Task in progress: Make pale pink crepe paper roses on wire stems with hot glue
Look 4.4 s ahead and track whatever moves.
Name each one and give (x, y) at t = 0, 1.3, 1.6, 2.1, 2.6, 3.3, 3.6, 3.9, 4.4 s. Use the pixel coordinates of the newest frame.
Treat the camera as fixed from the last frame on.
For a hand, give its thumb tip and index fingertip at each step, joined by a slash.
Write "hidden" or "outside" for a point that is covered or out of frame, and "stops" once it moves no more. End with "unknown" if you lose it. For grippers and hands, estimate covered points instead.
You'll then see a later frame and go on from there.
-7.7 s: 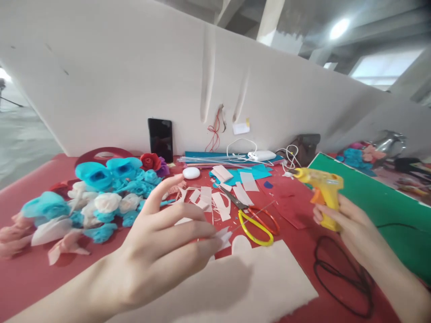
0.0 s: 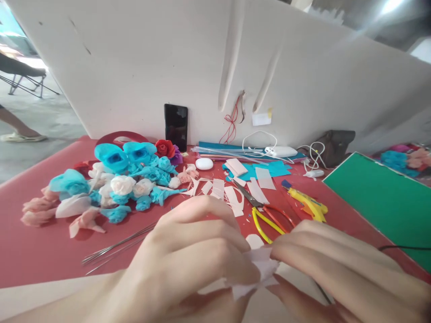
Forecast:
pale pink paper rose on wire stem: (257, 269) (261, 267) (259, 265) (263, 263) (256, 226) (250, 225) (248, 225) (245, 219) (241, 214)
left hand: (243, 261)/(250, 288) (252, 269)/(272, 290) (242, 276)/(261, 279) (234, 277)/(257, 275) (239, 241)/(253, 194) (253, 245)/(265, 271) (254, 241)/(263, 267) (250, 233)/(262, 253) (244, 223)/(246, 242)
right hand: (275, 281)/(285, 271) (282, 267)/(281, 271) (272, 258)/(274, 264) (264, 266)/(265, 263) (260, 246)/(259, 268) (244, 245)/(243, 268) (247, 260)/(238, 255) (251, 258)/(248, 244) (278, 218)/(280, 226)

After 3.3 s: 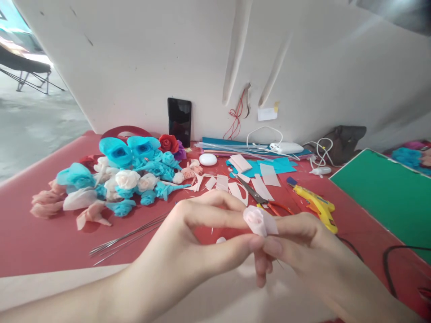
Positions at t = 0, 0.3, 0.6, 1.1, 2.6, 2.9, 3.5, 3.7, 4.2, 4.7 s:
pale pink paper rose on wire stem: (259, 221) (257, 220) (253, 214) (248, 209) (216, 167) (189, 139) (219, 174) (222, 179) (221, 180) (224, 182)
left hand: (262, 241)/(276, 269) (263, 237)/(273, 264) (260, 229)/(273, 250) (252, 219)/(254, 238) (220, 175)/(216, 193) (191, 148)/(194, 159) (224, 180)/(220, 197) (227, 186)/(222, 205) (226, 186)/(217, 208) (228, 187)/(225, 203)
right hand: (253, 241)/(251, 264) (255, 257)/(246, 251) (260, 254)/(258, 240) (288, 214)/(291, 222) (250, 223)/(257, 235) (256, 199)/(254, 207) (256, 194)/(253, 207) (256, 191)/(248, 202) (251, 193)/(256, 199) (252, 192)/(262, 206)

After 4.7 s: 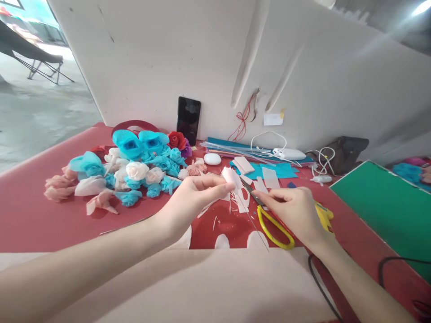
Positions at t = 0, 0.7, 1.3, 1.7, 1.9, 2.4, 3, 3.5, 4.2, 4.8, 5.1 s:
pale pink paper rose on wire stem: (232, 179) (246, 193) (253, 209) (255, 209) (254, 210) (253, 211) (253, 218) (266, 248) (247, 228) (247, 232) (248, 232)
left hand: (236, 183)/(231, 198) (250, 202)/(250, 214) (261, 221)/(265, 229) (266, 229)/(270, 237) (256, 211)/(258, 218) (263, 229)/(265, 231) (260, 235)/(255, 231) (256, 231)/(260, 235) (265, 244)/(269, 234) (264, 243)/(267, 241) (261, 242)/(267, 236)
right hand: (256, 192)/(265, 206) (264, 210)/(249, 207) (256, 229)/(251, 245) (256, 230)/(258, 254) (255, 229)/(260, 255) (251, 230)/(247, 243) (252, 235)/(248, 242) (255, 229)/(243, 229) (274, 237)/(275, 248) (271, 242)/(280, 257) (271, 242)/(275, 252)

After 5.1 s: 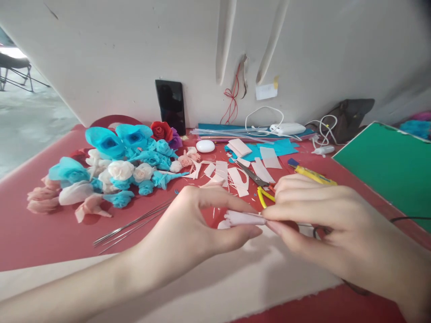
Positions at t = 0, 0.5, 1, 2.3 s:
pale pink paper rose on wire stem: (242, 219) (241, 214) (241, 213) (213, 172)
left hand: (257, 229)/(264, 221) (250, 222)/(261, 219) (248, 223)/(262, 221) (223, 173)/(223, 173)
right hand: (269, 227)/(274, 237) (268, 222)/(269, 229) (259, 221)/(273, 232) (277, 166)/(285, 180)

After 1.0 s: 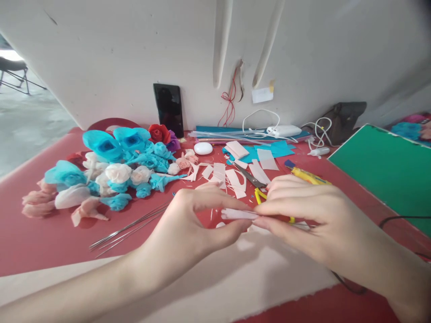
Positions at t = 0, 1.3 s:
pale pink paper rose on wire stem: (237, 214) (210, 174)
left hand: (244, 225)/(257, 222) (220, 176)/(220, 176)
right hand: (254, 223)/(268, 233) (272, 168)/(280, 182)

